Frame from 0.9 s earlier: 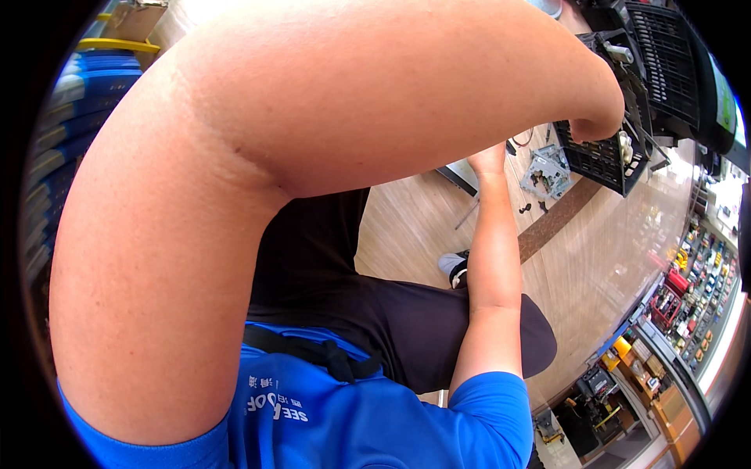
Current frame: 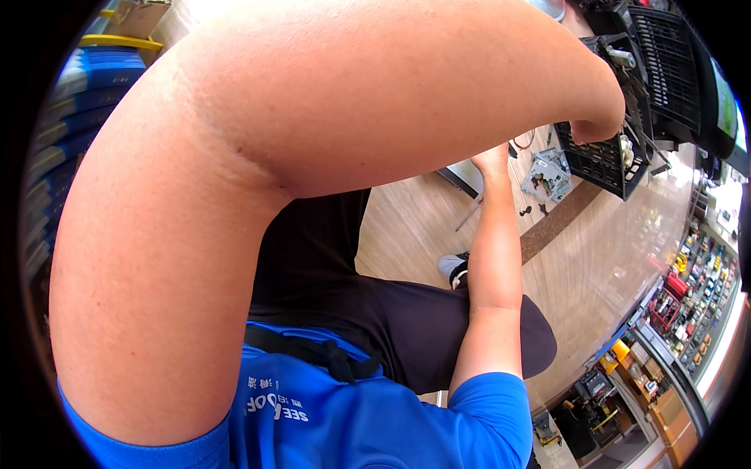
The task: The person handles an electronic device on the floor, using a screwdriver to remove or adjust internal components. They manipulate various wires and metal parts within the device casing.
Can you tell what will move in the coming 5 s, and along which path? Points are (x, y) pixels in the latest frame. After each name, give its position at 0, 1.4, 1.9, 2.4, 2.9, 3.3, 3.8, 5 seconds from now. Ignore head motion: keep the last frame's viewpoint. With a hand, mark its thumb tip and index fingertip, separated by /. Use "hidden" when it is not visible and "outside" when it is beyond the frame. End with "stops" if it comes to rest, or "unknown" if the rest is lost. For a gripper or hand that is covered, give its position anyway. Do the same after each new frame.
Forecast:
right hand: (472, 121)/(478, 107) (467, 123)/(472, 123) (453, 118)/(455, 114) (458, 117)/(462, 116) (460, 118)/(463, 115) (455, 116)/(459, 114) (470, 124)/(474, 114) (468, 124)/(476, 112)

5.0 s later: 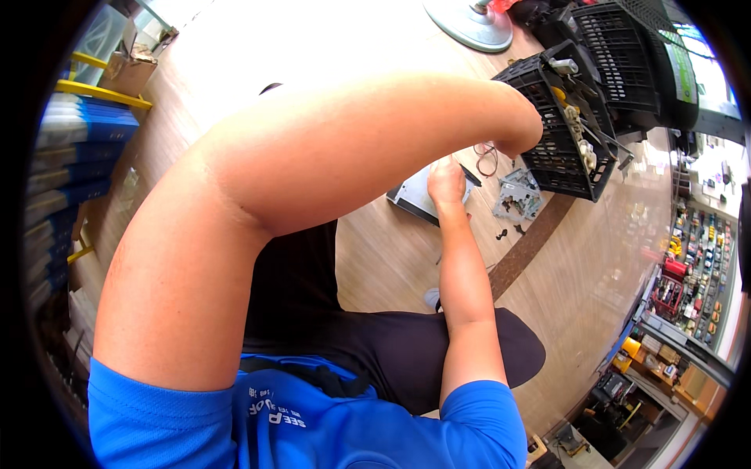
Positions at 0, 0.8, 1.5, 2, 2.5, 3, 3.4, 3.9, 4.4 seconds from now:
silver car stereo unit: (422, 192) (422, 192) (422, 192) (422, 192) (429, 183) (456, 168) stops
green-handled screwdriver: hidden hidden (454, 182) (450, 172) (480, 162) stops
right hand: (434, 162)/(440, 150) (436, 158)/(438, 145) (451, 187)/(457, 186) (447, 180)/(464, 172) (411, 213)/(423, 178) (438, 192)/(454, 166) (462, 220)/(466, 216) (457, 222)/(463, 217) (555, 260)/(561, 255)

